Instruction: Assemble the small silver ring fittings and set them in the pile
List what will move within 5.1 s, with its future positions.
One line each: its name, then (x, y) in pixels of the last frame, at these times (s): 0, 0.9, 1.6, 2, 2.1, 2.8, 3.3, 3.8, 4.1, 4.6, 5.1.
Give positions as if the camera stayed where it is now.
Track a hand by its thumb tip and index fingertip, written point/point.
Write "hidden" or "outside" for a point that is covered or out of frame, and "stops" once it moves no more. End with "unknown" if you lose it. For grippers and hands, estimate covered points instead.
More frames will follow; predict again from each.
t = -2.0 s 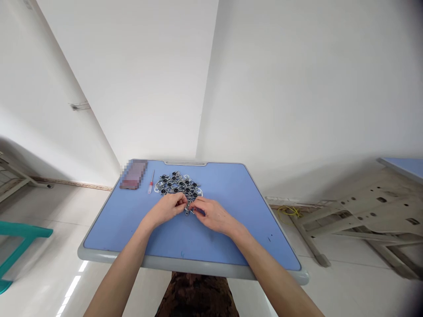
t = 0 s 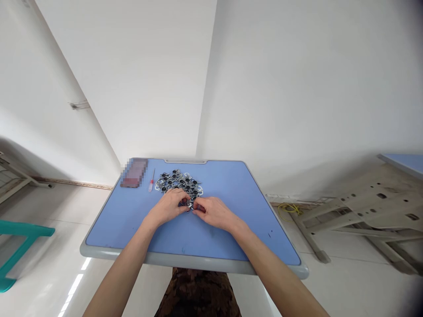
small silver ring fitting: (191, 205) (192, 207) (192, 199) (203, 191) (209, 190) (204, 193) (194, 201) (205, 198) (205, 198) (200, 197) (192, 201)
left hand: (188, 207)/(191, 203) (181, 197)/(188, 197) (187, 198)/(191, 200) (184, 196)/(188, 197) (184, 195)/(187, 197) (186, 196)/(189, 197) (191, 199)/(193, 201) (187, 206)/(191, 205) (185, 203)/(189, 206) (185, 199)/(189, 203) (187, 198)/(190, 201)
right hand: (196, 210)/(196, 211) (197, 210)/(197, 212) (196, 200)/(195, 203) (206, 193)/(204, 196) (212, 191)/(209, 193) (207, 195)/(205, 197) (197, 202)/(197, 205) (208, 198)/(207, 201) (208, 199)/(206, 199) (203, 197)/(202, 201) (197, 203)/(193, 202)

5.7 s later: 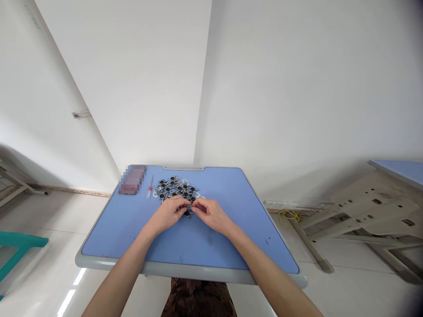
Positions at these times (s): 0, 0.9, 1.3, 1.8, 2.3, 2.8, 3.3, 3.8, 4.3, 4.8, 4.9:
small silver ring fitting: (191, 207) (191, 213) (190, 213) (190, 214) (192, 216) (201, 204) stops
silver fitting with dark ring: hidden hidden hidden hidden hidden hidden hidden (177, 215) (172, 209) stops
left hand: (185, 208)/(193, 207) (183, 209)/(186, 212) (182, 210)/(186, 213) (183, 213)/(186, 216) (180, 206)/(182, 208) (182, 206)/(184, 208) (179, 202)/(180, 205) (176, 216)/(175, 218) (172, 214)/(171, 216) (170, 205)/(169, 207) (170, 203)/(169, 205)
right hand: (194, 208)/(194, 212) (197, 215)/(194, 214) (197, 214)/(196, 217) (195, 216)/(196, 219) (196, 218)/(196, 220) (200, 201)/(203, 207) (201, 200)/(210, 208) (201, 197)/(210, 206) (202, 197)/(211, 205) stops

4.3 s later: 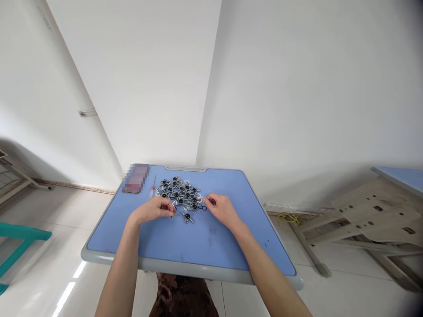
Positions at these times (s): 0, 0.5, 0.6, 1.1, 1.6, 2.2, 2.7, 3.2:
left hand: (174, 214)/(173, 215) (172, 205)/(171, 207) (172, 203)/(171, 205) (175, 208)/(174, 209) (177, 213)/(176, 215) (177, 211)/(175, 213) (178, 208)/(177, 211) (174, 205)/(177, 208)

